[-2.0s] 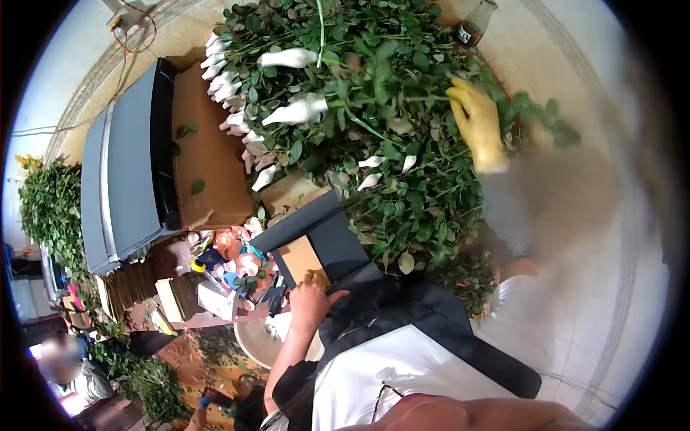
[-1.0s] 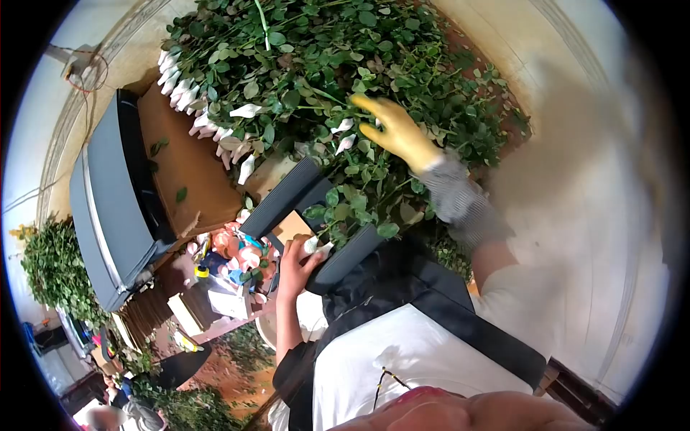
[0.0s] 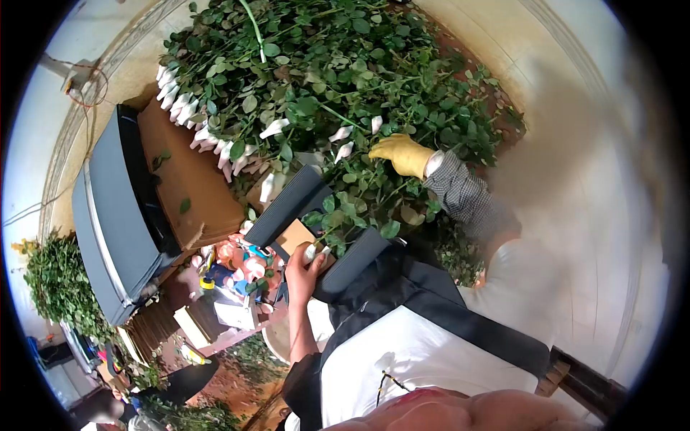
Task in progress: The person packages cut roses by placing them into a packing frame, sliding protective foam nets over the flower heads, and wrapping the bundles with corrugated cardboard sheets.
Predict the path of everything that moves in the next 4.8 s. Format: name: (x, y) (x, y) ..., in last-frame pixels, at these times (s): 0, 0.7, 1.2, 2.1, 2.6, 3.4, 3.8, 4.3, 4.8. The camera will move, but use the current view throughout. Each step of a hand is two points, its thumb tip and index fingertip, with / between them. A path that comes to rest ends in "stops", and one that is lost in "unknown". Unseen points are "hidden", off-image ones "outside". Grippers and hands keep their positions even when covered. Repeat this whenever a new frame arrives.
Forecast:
pink rose with leafy stem: (364, 194) (370, 203) (361, 211) (350, 208) stops
pink rose with leafy stem: hidden hidden hidden hidden (262, 124) (319, 4) (316, 109) (341, 214) (338, 207)
white foam net sleeve: hidden hidden hidden hidden hidden (252, 8) (253, 184) (279, 221) (296, 244)
left hand: (323, 256)/(309, 245) (322, 265)/(310, 245) (319, 264)/(301, 241) (317, 269)/(312, 256) (321, 272)/(321, 259) (322, 274)/(308, 252) (319, 271)/(308, 252) (313, 262)/(307, 253) (317, 261)/(310, 250)
right hand: (389, 158)/(367, 154) (403, 171)/(394, 165) (399, 195)/(391, 184) (402, 85)/(391, 71) (288, 101)/(280, 104) (373, 15)/(370, 13) (377, 64)/(364, 64) (375, 187)/(367, 191) (302, 97)/(289, 83)

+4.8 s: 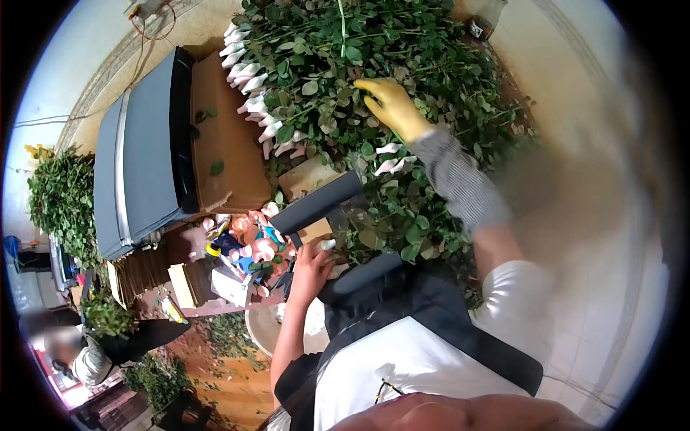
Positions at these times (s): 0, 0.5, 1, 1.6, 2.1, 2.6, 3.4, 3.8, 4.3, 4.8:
pair of pink roses: (388, 241) (388, 241) (388, 241) (388, 241) (388, 241) (388, 241) (388, 241) (377, 245) stops
pink rose with leafy stem: (329, 102) (342, 84) (364, 211) (364, 205) (374, 210) (372, 203) (356, 202) stops
white foam net sleeve: hidden hidden hidden hidden hidden hidden (332, 271) (334, 269) (247, 286) hidden
white foam net sleeve: hidden (288, 120) (305, 235) (302, 228) (305, 231) (311, 229) (303, 232) stops
left hand: (332, 263)/(330, 252) (331, 263)/(328, 253) (331, 263)/(319, 248) (332, 261)/(319, 242) (330, 261)/(316, 245) (329, 260)/(315, 245) (304, 270)/(296, 261) (328, 276)/(316, 280) (247, 293)/(251, 291) (299, 264)/(299, 264)
right hand: (369, 103)/(360, 85) (390, 67)/(374, 59) (427, 187)/(405, 182) (423, 194)/(410, 185) (435, 194)/(429, 182) (437, 193)/(427, 183) (382, 209)/(366, 195) (349, 268)/(344, 257) (354, 262)/(355, 257) (345, 247)/(351, 245)

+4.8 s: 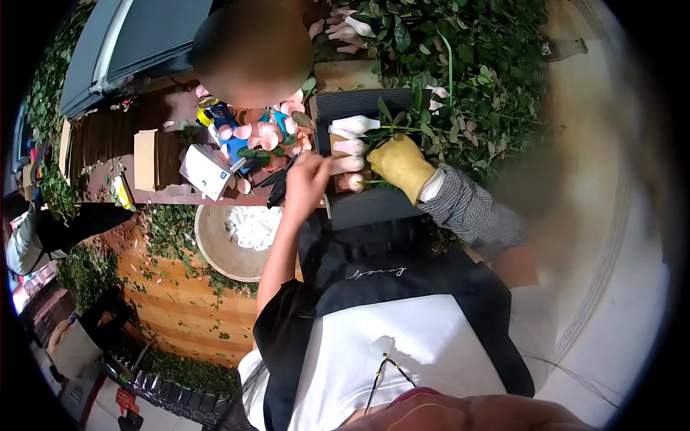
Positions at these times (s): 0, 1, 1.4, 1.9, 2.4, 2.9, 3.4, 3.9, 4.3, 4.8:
pink rose with leafy stem: hidden hidden (398, 127) (398, 133) (399, 140) (399, 140) (399, 140) (396, 143) (394, 148) (395, 138)
white foam net sleeve: (348, 147) (331, 154) hidden hidden hidden hidden hidden hidden hidden hidden
left hand: (320, 164)/(318, 164) (339, 150)/(325, 141) (318, 141)/(315, 144) (358, 130)/(348, 134) (237, 239)/(220, 236) (328, 173)/(327, 169) (328, 176)/(327, 162) (353, 187)/(349, 171) (355, 187)/(352, 171) (316, 164)/(317, 158)
right hand: (376, 164)/(381, 164) (380, 141)/(384, 138) (380, 132)/(386, 131) (382, 133)/(386, 128) (386, 149)/(380, 133) (368, 182)/(367, 166) (366, 187)/(365, 169) (365, 154)/(369, 148) (367, 150)/(372, 141) (363, 157)/(366, 139)

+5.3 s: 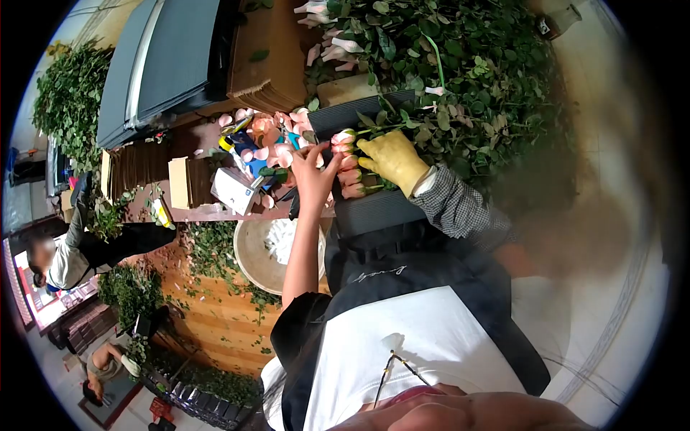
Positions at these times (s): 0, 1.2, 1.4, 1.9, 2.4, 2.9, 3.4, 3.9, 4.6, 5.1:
small brown cardboard card: (179, 183) (179, 183) (178, 176) (168, 184) (348, 169) (355, 163) (356, 162) (356, 163) (356, 139) hidden
left hand: (340, 158)/(330, 152) (239, 175)/(239, 168) (189, 182)/(172, 177) (181, 187)/(184, 183) (342, 166)/(329, 168) (364, 181)/(354, 142) (365, 182)/(353, 139) (365, 182)/(353, 140) (359, 189)/(359, 150) (359, 184)/(336, 146)
right hand: (362, 161)/(367, 149) (373, 150)/(359, 129) (380, 153)/(367, 132) (399, 144)/(392, 122) (371, 155)/(372, 146) (364, 155)/(370, 130) (413, 218)/(405, 205) (380, 209)/(385, 200) (363, 114)/(352, 84) (385, 154)/(380, 141)

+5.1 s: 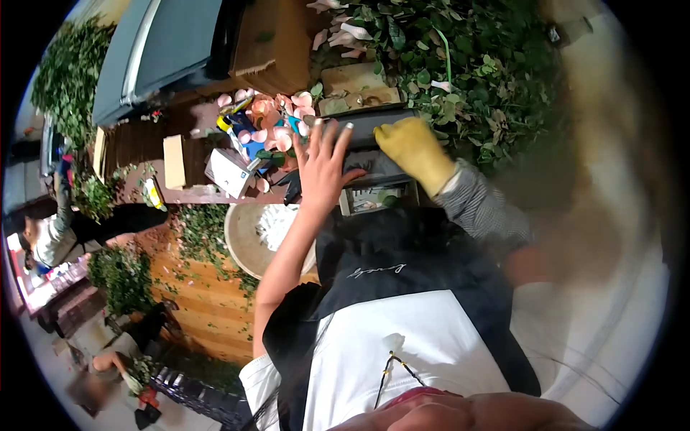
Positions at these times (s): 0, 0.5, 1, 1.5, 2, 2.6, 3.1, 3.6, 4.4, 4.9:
dark corrugated wrapping sheet: (369, 147) (369, 146) (360, 146) (368, 147) (364, 147) (359, 148) (360, 148) (362, 146) (395, 141) (375, 148)
black plier stapler: (291, 185) (291, 185) (291, 185) (300, 174) (301, 176) (307, 198) (315, 198) (302, 144) (442, 151) (434, 155)
left hand: (360, 172)/(339, 131) (344, 174)/(329, 158) (319, 169)/(314, 171) (303, 190)/(294, 174) (297, 197)/(276, 167) (311, 218)/(296, 189) (294, 206)/(296, 192) (302, 148)/(312, 156) (404, 192)/(412, 131) (385, 155)/(388, 144)
right hand: (388, 143)/(384, 129) (363, 160)/(348, 142) (359, 160)/(341, 144) (360, 157)/(344, 144) (359, 155)/(344, 143) (360, 154)/(341, 144) (358, 155)/(340, 144) (360, 153)/(342, 142) (426, 174)/(421, 171) (441, 177)/(450, 172)

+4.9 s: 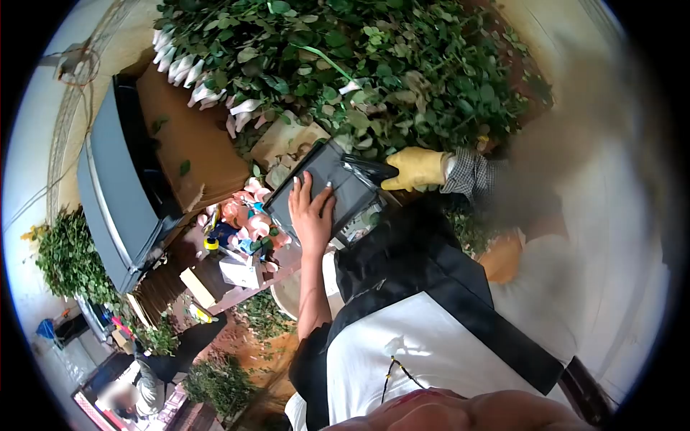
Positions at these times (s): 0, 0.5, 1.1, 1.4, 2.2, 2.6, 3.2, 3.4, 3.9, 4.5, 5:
black plier stapler: (370, 169) (369, 172) (311, 237) (290, 265) (274, 253) stops
strip of clear tape: hidden hidden hidden hidden hidden hidden (251, 274) (278, 270) (346, 178) (358, 145) (374, 146)
left hand: (331, 199)/(327, 188) (328, 197)/(325, 188) (346, 245)/(313, 234) (304, 265)/(280, 264) (282, 288)/(271, 285) (285, 294)/(278, 289) (256, 277)/(264, 270) (263, 256)/(272, 256) (321, 171)/(323, 168) (325, 117)/(318, 96) (369, 167)/(346, 141)
right hand: (387, 186)/(397, 171) (384, 190)/(385, 172) (351, 249)/(330, 224) (266, 277)/(253, 267) (253, 283)/(258, 276) (328, 222)/(350, 218) (266, 286)/(273, 288) (293, 288)/(298, 291) (367, 191)/(366, 203) (383, 137)/(379, 155) (403, 159)/(396, 166)

